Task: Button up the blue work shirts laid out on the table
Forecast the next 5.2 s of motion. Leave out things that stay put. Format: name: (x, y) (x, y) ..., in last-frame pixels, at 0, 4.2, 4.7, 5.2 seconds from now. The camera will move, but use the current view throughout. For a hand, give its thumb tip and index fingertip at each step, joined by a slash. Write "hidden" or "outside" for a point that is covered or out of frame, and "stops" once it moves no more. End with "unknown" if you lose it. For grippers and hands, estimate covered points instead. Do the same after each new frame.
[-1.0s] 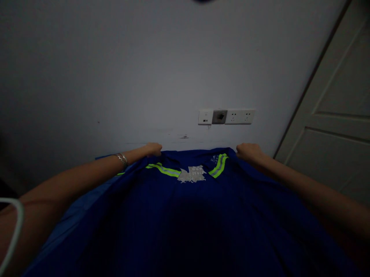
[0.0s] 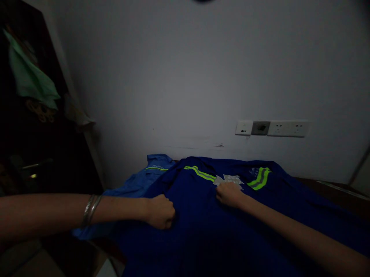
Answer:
light blue short-sleeved work shirt: (133, 187) (168, 134) (201, 134) (231, 134)
left hand: (169, 220)/(166, 221) outside outside outside
right hand: (219, 193)/(221, 194) outside/(207, 14) outside outside

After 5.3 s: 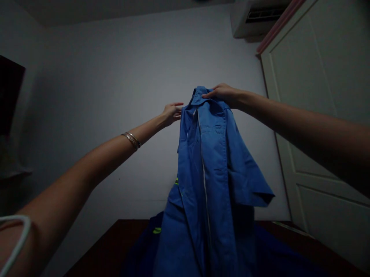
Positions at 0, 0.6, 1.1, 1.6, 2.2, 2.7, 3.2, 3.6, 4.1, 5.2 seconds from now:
light blue short-sleeved work shirt: (208, 189) (241, 180) (233, 191) (209, 183) (218, 188) (217, 189) (217, 183) (207, 189) (212, 190) (203, 171)
left hand: (184, 111)/(185, 104) (205, 163)/(210, 158) (193, 145)/(196, 144) unknown
right hand: (203, 99)/(205, 100) (232, 69)/(225, 87) (236, 105)/(240, 105) (233, 124)/(234, 124) (238, 123)/(233, 121) (230, 121)/(229, 122) unknown

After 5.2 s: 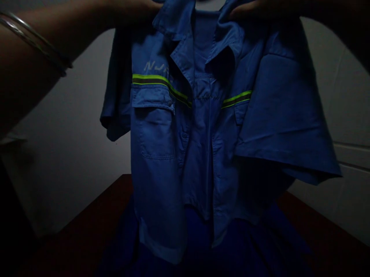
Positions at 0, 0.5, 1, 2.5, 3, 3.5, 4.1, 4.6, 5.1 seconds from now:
light blue short-sleeved work shirt: (199, 127) (189, 132) (196, 141) (194, 173) (191, 190) (194, 196) (193, 192) (194, 185) (195, 184)
left hand: (144, 15)/(143, 43) (160, 6)/(140, 11) (181, 31)/(161, 45) unknown

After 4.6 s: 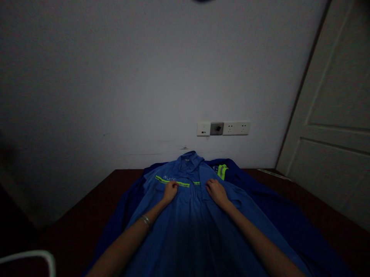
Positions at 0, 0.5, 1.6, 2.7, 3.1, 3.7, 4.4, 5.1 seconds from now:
light blue short-sleeved work shirt: (191, 215) (190, 213) (192, 209) (191, 205) (191, 204) (192, 204) (193, 202) (193, 207)
right hand: (207, 187)/(206, 186) (202, 198)/(205, 193) (227, 162)/(226, 161) (196, 184)/(195, 186) (197, 182)/(195, 185) (199, 179)/(195, 177) stops

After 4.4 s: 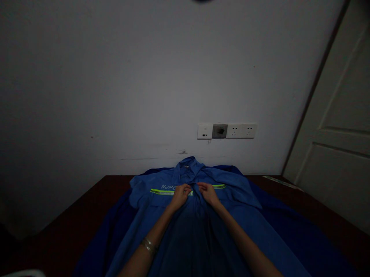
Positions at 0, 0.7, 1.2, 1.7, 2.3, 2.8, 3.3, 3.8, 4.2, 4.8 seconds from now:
light blue short-sleeved work shirt: (193, 218) (193, 224) (193, 224) (193, 223) (195, 226) (194, 224) (193, 226) stops
right hand: (200, 190)/(195, 185) (197, 190)/(193, 185) (197, 191)/(192, 186) (198, 191)/(192, 187) (195, 189)/(192, 188) stops

